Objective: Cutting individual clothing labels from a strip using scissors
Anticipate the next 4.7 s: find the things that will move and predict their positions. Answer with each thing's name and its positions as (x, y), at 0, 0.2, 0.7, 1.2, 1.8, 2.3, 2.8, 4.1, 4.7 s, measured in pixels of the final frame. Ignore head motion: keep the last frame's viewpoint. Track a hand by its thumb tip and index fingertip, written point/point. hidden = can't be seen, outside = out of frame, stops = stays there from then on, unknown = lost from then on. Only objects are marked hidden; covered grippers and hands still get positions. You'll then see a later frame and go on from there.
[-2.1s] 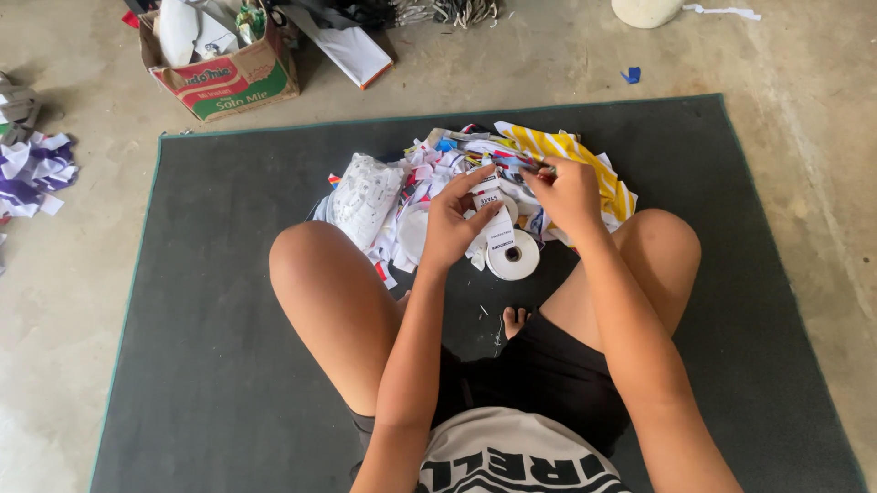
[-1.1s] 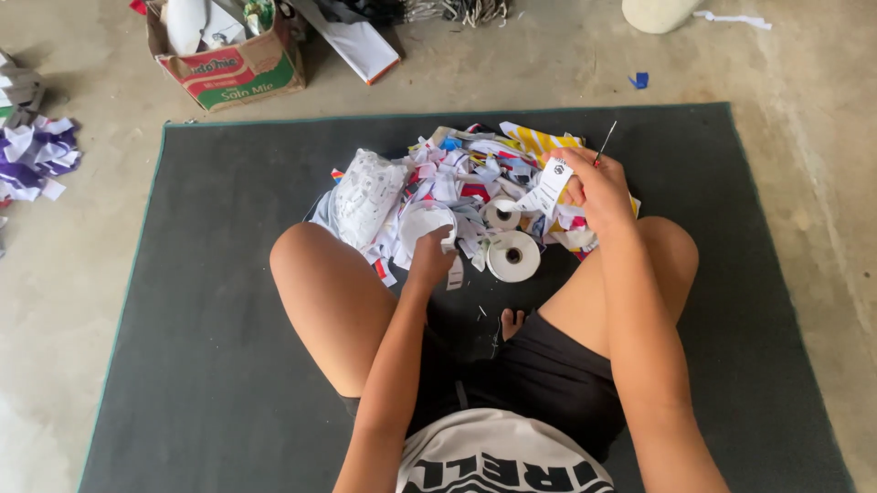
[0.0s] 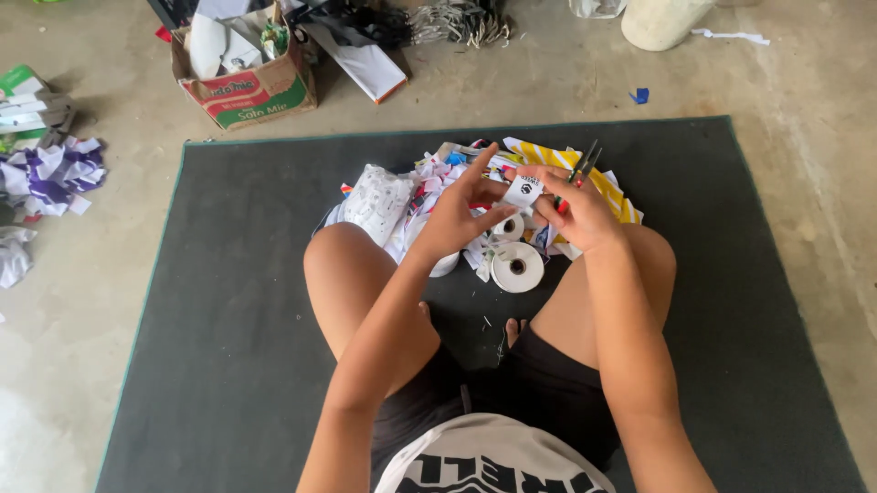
small red-handled scissors: (580, 173) (579, 170) (566, 166) (552, 176) (524, 188) (523, 191) (521, 191) (520, 192) (532, 186)
white printed label strip: (522, 193) (520, 204) (514, 212) (489, 199) (498, 209) (496, 207) (496, 207) (485, 189) (489, 201)
left hand: (514, 213)/(499, 145) (516, 218)/(513, 152) (512, 229)/(518, 195) (495, 199)/(492, 161) (504, 209)/(503, 174) (503, 204)/(499, 170) (503, 204)/(498, 169) (491, 189)/(486, 167) (489, 189)/(489, 163)
right hand: (545, 172)/(519, 163) (545, 171)/(522, 165) (530, 160)/(519, 156) (535, 182)/(557, 193) (522, 192)/(532, 198) (524, 193)/(530, 198) (522, 193)/(530, 198) (511, 197)/(527, 197) (544, 160)/(538, 201)

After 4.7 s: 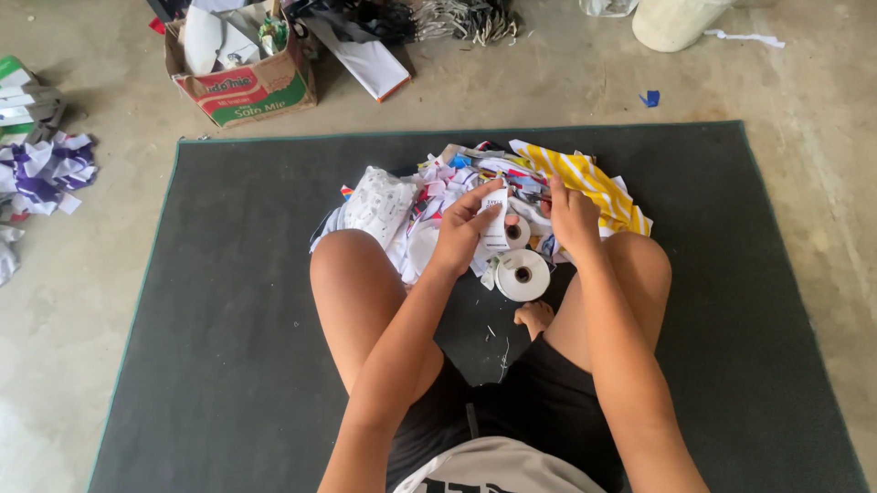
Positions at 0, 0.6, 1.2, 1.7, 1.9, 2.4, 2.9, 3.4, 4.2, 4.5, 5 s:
small red-handled scissors: (540, 201) (539, 206) (538, 216) stops
white printed label strip: (495, 218) (493, 228) (509, 236) (511, 238) stops
left hand: (495, 206)/(495, 178) (500, 219)/(501, 189) (511, 232)/(514, 198) (515, 236)/(515, 198) (520, 241)/(522, 203) stops
right hand: (553, 175)/(545, 216) (546, 189)/(549, 226) (549, 188)/(551, 226) (551, 187)/(551, 220) (544, 192)/(548, 223) stops

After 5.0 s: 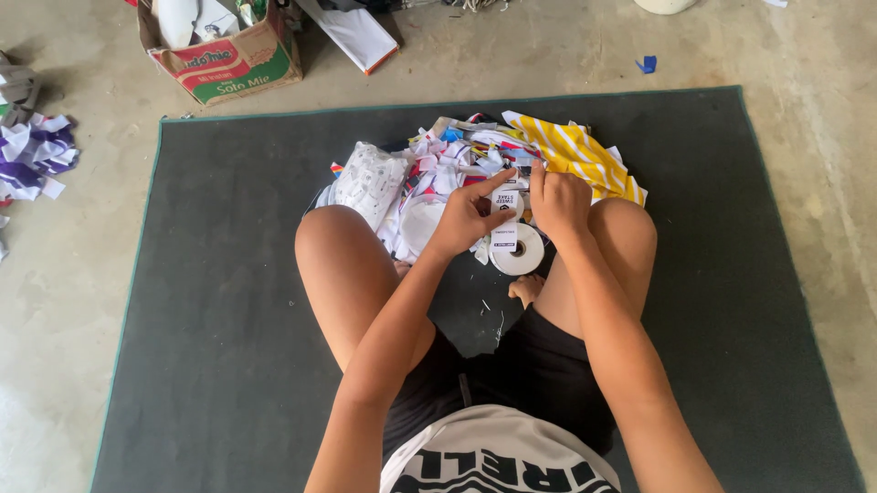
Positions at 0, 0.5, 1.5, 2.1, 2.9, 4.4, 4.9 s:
small red-handled scissors: (526, 189) (526, 190) (523, 190) (522, 191) (525, 186) (678, 178) (620, 183)
white printed label strip: (504, 215) (505, 216) (506, 217) (506, 218) (498, 214) (586, 205) (557, 204)
left hand: (512, 213)/(514, 170) (512, 215)/(514, 172) (513, 216)/(516, 172) (512, 216)/(514, 174) (508, 210)/(506, 160) (450, 216)/(451, 199) (484, 228)/(480, 198)
right hand: (535, 163)/(544, 195) (537, 161)/(543, 193) (531, 164)/(538, 196) (532, 163)/(536, 195) (533, 157)/(530, 199) (631, 178)/(636, 162) (574, 195)/(571, 178)

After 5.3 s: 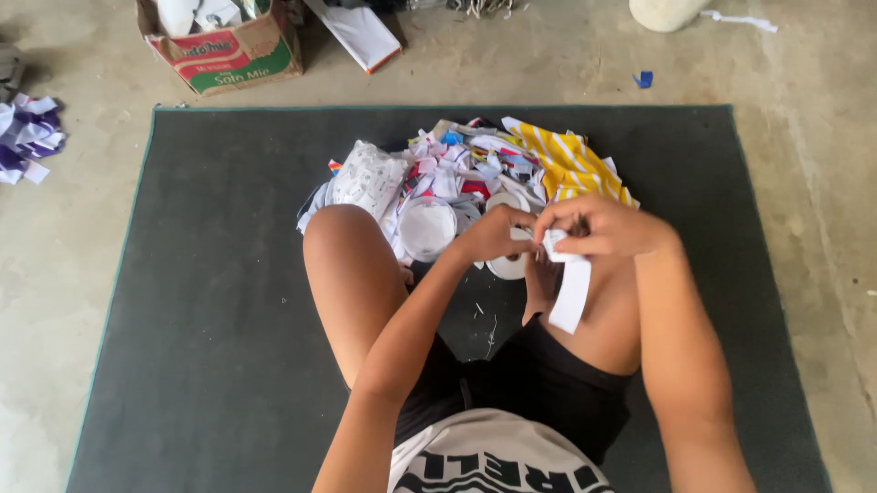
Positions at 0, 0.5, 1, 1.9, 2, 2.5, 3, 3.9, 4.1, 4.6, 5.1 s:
small red-handled scissors: (575, 226) (596, 111) (510, 162) (538, 161) (542, 158) (551, 162) (553, 170) (549, 196) (557, 174) (517, 184) (569, 159)
white printed label strip: (567, 268) (537, 107) (476, 136) (495, 180) (489, 195) (420, 177) (451, 187) (540, 236) (533, 198) (476, 156) (459, 154)
left hand: (538, 255)/(541, 246) (519, 142)/(500, 151) (478, 142)/(472, 152) (500, 201)/(505, 186) (488, 202)/(486, 197) (387, 163)/(378, 163) (455, 196)/(449, 210) (520, 230)/(522, 221) (511, 216)/(505, 210) (472, 161)/(468, 160) (380, 147)/(343, 132)
right hand: (552, 248)/(536, 235) (608, 112)/(608, 74) (491, 175)/(496, 153) (513, 182)/(514, 170) (519, 177)/(521, 164) (528, 180)/(527, 167) (528, 187)/(520, 175) (520, 225)/(509, 203) (546, 195)/(541, 164) (496, 210)/(493, 180) (536, 173)/(533, 163)

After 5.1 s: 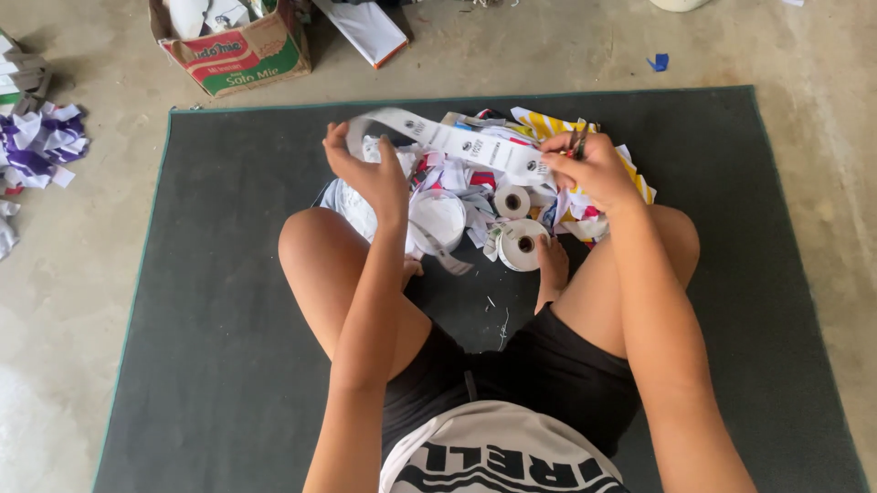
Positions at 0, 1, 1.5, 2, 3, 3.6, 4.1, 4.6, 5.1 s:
small red-handled scissors: (577, 145) (560, 163) (529, 213) (721, 174) hidden (549, 182) (591, 146) (583, 157) (567, 153)
white printed label strip: (463, 144) (491, 165) (465, 179) (522, 174) (589, 250) (507, 185) (527, 189) (524, 179) (519, 199)
left hand: (384, 140)/(345, 126) (498, 173)/(503, 165) (440, 142)/(445, 145) (392, 161)/(395, 167) (490, 214)/(478, 206) (512, 189)/(509, 166) (522, 215)/(529, 189) (523, 199)/(527, 170) (522, 199)/(524, 184)
right hand: (542, 160)/(539, 150) (525, 176)/(525, 172) (509, 243)/(487, 238) (694, 205)/(661, 193) outside/(835, 161) (518, 197)/(499, 160) (554, 161)/(537, 132) (552, 167)/(521, 144) (545, 169)/(539, 146)

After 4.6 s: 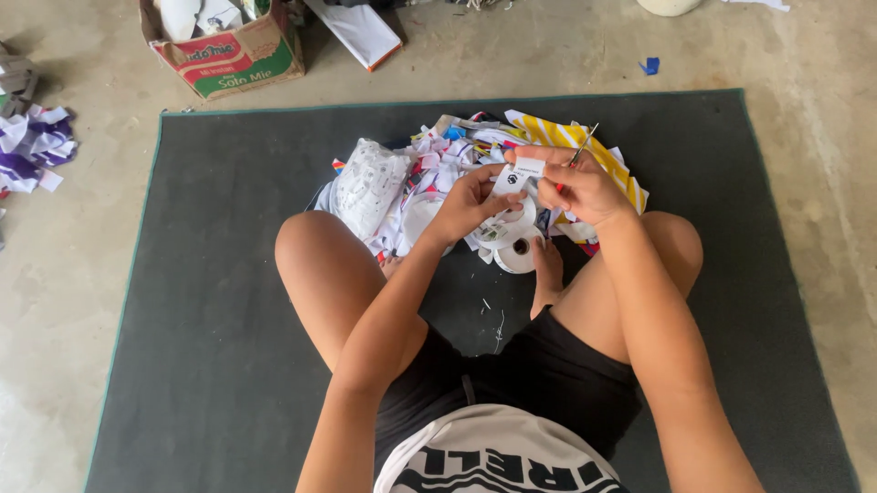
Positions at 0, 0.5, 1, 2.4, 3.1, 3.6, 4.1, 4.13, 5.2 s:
small red-handled scissors: (575, 156) (559, 152) (545, 169) (547, 162) (529, 179) stops
white printed label strip: (517, 178) (512, 198) (485, 187) (489, 182) (497, 194) stops
left hand: (516, 199)/(520, 170) (515, 199)/(517, 184) (486, 180)/(478, 136) (495, 184)/(487, 139) (503, 196)/(503, 154) stops
right hand: (545, 166)/(513, 143) (538, 168)/(531, 146) (543, 161)/(550, 140) (545, 150)/(559, 186) (527, 171)/(536, 199) stops

